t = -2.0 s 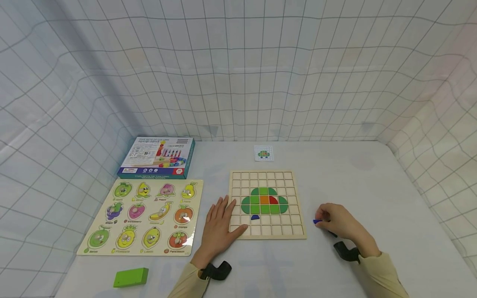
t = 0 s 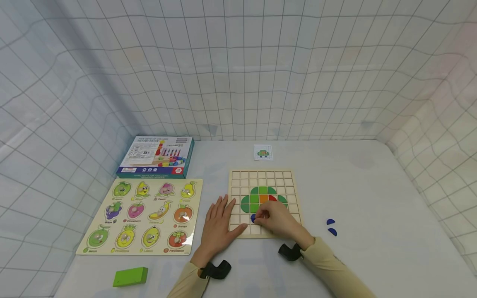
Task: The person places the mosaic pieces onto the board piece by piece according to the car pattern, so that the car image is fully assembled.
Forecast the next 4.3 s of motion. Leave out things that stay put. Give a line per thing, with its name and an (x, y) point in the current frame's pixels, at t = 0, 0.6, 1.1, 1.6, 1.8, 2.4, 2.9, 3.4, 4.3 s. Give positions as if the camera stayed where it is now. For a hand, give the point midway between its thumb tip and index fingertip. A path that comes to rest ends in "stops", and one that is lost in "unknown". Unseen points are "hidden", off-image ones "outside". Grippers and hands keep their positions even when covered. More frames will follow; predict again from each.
right hand: (248, 221) (246, 221) (245, 221) (247, 220) (254, 217) (288, 213) (321, 215) (324, 222) (323, 221)

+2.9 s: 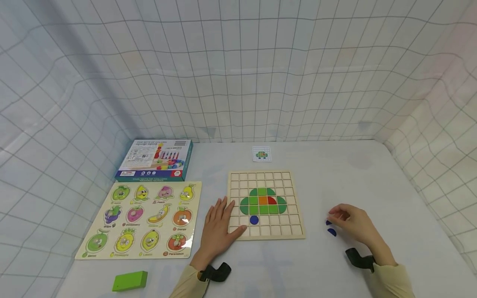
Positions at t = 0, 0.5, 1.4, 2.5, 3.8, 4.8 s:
blue semicircle mosaic piece: (329, 223) (330, 222) (328, 220) (327, 219) (300, 214) (274, 217)
right hand: (320, 216) (324, 222) (322, 221) (320, 221) (293, 217) (266, 218)

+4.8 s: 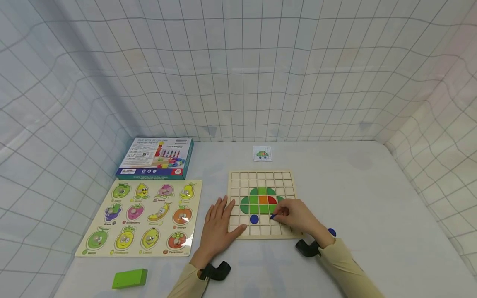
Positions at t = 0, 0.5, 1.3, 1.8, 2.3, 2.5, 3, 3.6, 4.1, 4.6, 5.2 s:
blue semicircle mosaic piece: (332, 232) (332, 232) (332, 232) (332, 232) (332, 232) (332, 232) (332, 232) (331, 232) (326, 229) stops
right hand: (266, 217) (266, 217) (266, 217) (266, 218) (268, 218) (276, 218) (309, 220) (317, 231) (316, 229) stops

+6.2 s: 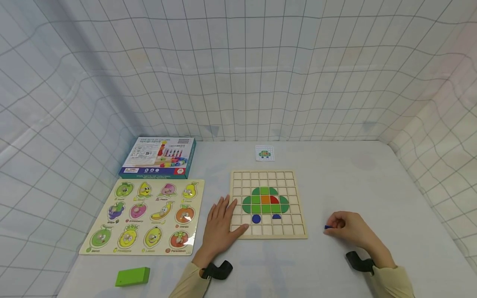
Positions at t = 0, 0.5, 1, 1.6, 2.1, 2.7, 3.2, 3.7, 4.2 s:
blue semicircle mosaic piece: (328, 227) (320, 220) (291, 220) (276, 220) (276, 219) (276, 220) (275, 220) (275, 221) hidden
right hand: (319, 229) (311, 222) (283, 223) (270, 221) stops

